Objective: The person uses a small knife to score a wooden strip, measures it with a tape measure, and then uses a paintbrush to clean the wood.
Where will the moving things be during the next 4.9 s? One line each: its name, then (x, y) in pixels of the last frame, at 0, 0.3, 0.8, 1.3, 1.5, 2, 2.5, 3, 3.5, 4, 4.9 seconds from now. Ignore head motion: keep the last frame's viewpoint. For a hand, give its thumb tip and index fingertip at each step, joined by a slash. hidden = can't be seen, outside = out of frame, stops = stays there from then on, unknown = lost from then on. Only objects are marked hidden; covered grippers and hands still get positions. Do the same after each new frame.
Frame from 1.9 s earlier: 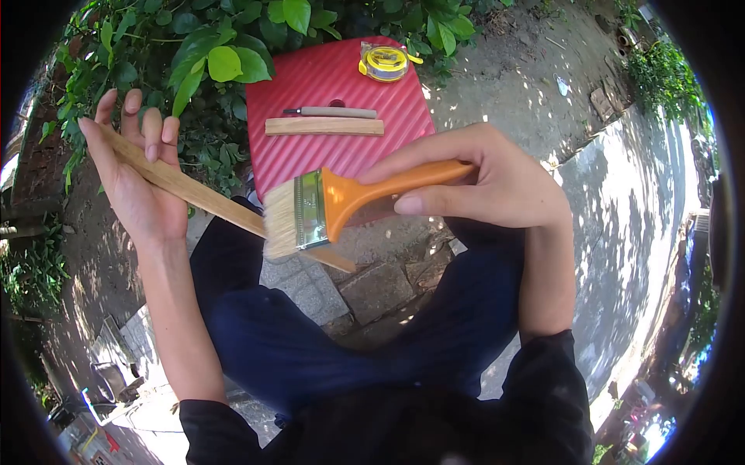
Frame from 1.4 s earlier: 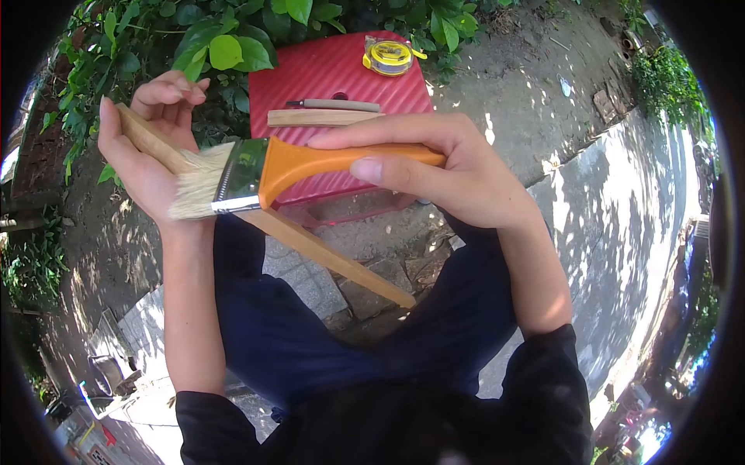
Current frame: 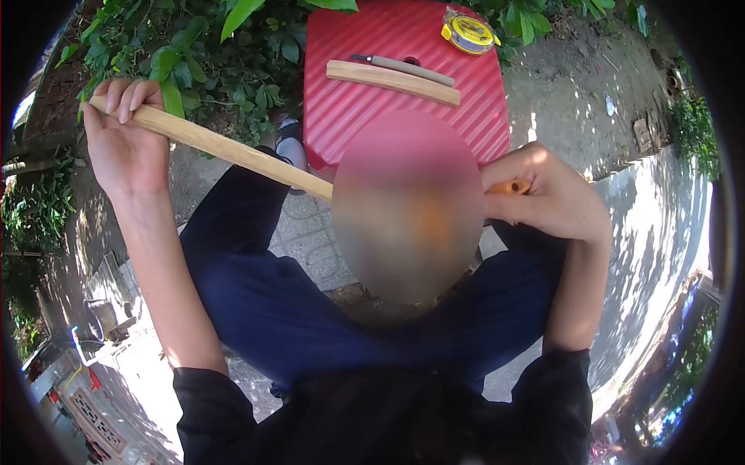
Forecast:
orange-handled paintbrush: (448, 209) (381, 65) (356, 110) (430, 158) (442, 129) (553, 113) (523, 141) (447, 21) (404, 38) (400, 45) (400, 45)
long pale wooden strip: (254, 160) (245, 135) (230, 141) (242, 138) (255, 138) (304, 134) (309, 131) (319, 128) (315, 128) (322, 123) (631, 193)
left hand: (87, 103)/(101, 101) (92, 77)/(114, 63) (90, 84)/(110, 75) (96, 78)/(113, 68) (104, 70)/(121, 66) (129, 61)/(145, 60) (135, 67)/(150, 64) (140, 60)/(156, 57) (140, 63)/(155, 61) (148, 68)/(156, 69) outside
right hand: (473, 215)/(465, 209) (436, 85)/(427, 63) (355, 108)/(382, 107) (430, 105)/(467, 124) (470, 114)/(491, 127) (578, 96)/(585, 115) (577, 94)/(569, 127) (512, 41)/(488, 43) (466, 38)/(458, 34) (439, 82)/(437, 67) (621, 252)/(634, 234)

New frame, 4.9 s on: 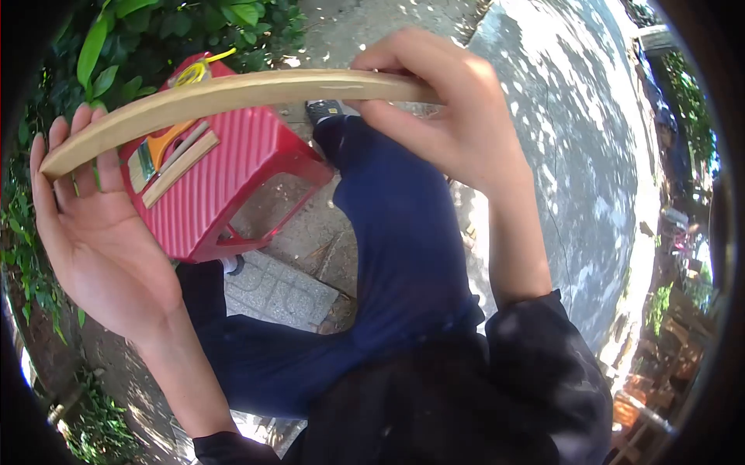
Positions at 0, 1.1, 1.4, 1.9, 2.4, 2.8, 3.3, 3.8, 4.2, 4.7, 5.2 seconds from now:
long pale wooden strip: (233, 91) (487, 191) (490, 190) hidden hidden hidden hidden hidden hidden hidden hidden
long orange-brown wooden strip: hidden hidden hidden hidden hidden (235, 355) (234, 352) (254, 371) (233, 423) (148, 269) (209, 171)
left hand: (41, 184)/(57, 128) (493, 268)/(481, 243) (494, 269)/(483, 243) (518, 265)/(523, 241) (213, 456)/(207, 446) (266, 351)/(270, 347) (269, 345)/(269, 349) (278, 397)/(274, 389) outside/(267, 463) (123, 375)/(131, 365) (129, 245)/(128, 242)
right hand: (372, 105)/(369, 71) (479, 192)/(482, 196) (487, 190)/(493, 199) (519, 136)/(513, 132) (189, 449)/(191, 445) (271, 366)/(269, 356) (256, 376)/(257, 362) (227, 368)/(238, 349) (188, 388)/(192, 389) (142, 176)/(153, 169) (241, 83)/(258, 47)

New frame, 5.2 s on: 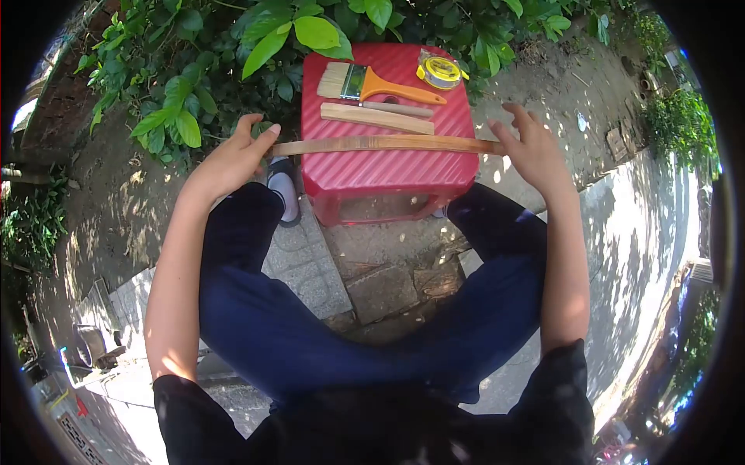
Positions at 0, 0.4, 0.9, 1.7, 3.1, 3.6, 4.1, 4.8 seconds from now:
yellow tape measure: (440, 71) (438, 66) (446, 134) (556, 152) (523, 145) (521, 144) (521, 144) (527, 144)
left hand: (278, 126)/(260, 120) (261, 108)/(270, 106) (415, 110)/(409, 112) (261, 143)/(256, 167) (277, 136)/(270, 166) (277, 133)/(274, 160) stops
right hand: (492, 124)/(509, 108) (429, 78)/(444, 52) (443, 158)/(435, 105) (581, 150)/(569, 148) (538, 136)/(527, 141) (537, 134)/(527, 146) (537, 132)/(527, 141) (527, 134)/(527, 144)

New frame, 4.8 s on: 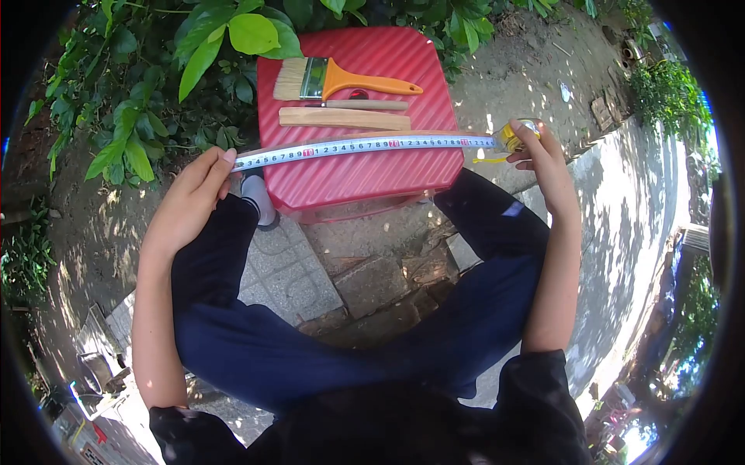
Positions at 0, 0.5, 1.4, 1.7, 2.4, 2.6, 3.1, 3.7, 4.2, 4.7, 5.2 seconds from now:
long orange-brown wooden strip: (363, 137) (363, 137) (363, 137) (363, 137) (363, 137) (363, 137) (376, 161) (332, 135) (156, 112) (141, 136) (190, 141)
yellow tape measure: (518, 136) (519, 136) (522, 133) (524, 133) (545, 127) (557, 129) (556, 108) (564, 112) (514, 136) (513, 147) (509, 156)
left hand: (231, 154)/(229, 180) (232, 155)/(227, 182) (237, 165)/(227, 191) (239, 171)/(229, 197) (214, 140)/(220, 163) (255, 153)/(244, 145) (361, 169)/(353, 146) (330, 164)/(329, 146) (175, 131)/(197, 107) (126, 101)/(174, 160) (177, 100)/(221, 168)
right hand: (517, 123)/(516, 131) (518, 123)/(515, 128) (506, 130)/(518, 133) (502, 130)/(519, 131) (545, 113)/(541, 124) (575, 109)/(551, 117) (585, 93)/(543, 75) (602, 98)/(557, 67) (506, 130)/(498, 119) (510, 148)/(508, 137) (506, 159)/(498, 146)

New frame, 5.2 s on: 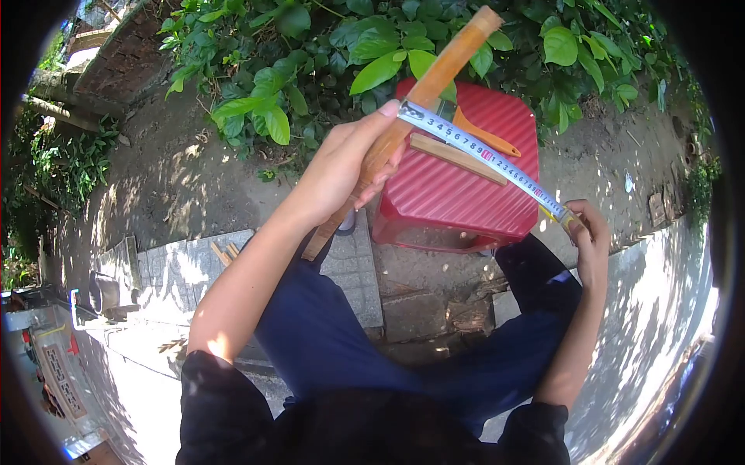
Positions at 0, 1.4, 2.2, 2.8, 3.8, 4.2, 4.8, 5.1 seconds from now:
long orange-brown wooden strip: (398, 130) (486, 151) (488, 154) (486, 153) (470, 147) (477, 157) stops
yellow tape measure: (573, 223) (538, 204) (537, 211) (536, 214) (548, 202) (533, 213) (531, 214) (526, 214)
left hand: (388, 96)/(393, 160) (498, 133)/(470, 188) (497, 140)/(467, 192) (495, 137)/(466, 192) (481, 119)/(463, 178) (484, 126)/(466, 183) (485, 130)/(466, 186) unknown
right hand: (571, 225)/(566, 214) (541, 187)/(528, 193) (544, 186)/(524, 193) (537, 190)/(522, 195) (548, 185)/(537, 187) (535, 188)/(519, 197) (532, 191)/(517, 195) (524, 197)/(515, 197)

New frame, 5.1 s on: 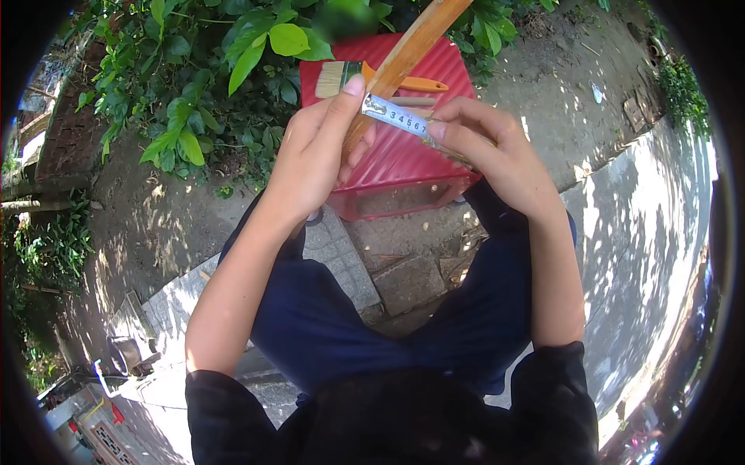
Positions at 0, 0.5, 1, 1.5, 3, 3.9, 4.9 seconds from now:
long orange-brown wooden strip: (369, 108) (370, 108) (371, 108) (371, 107) (401, 115) (398, 106) (393, 103)
yellow tape measure: (452, 149) (454, 151) (455, 151) (458, 149) (444, 130) (450, 127) (445, 132)
right hand: (437, 130)/(435, 134) (440, 130)/(437, 133) (441, 130)/(439, 131) (450, 128)/(446, 105) (438, 113)/(434, 125) (450, 110)/(438, 116) (460, 99)/(416, 104)

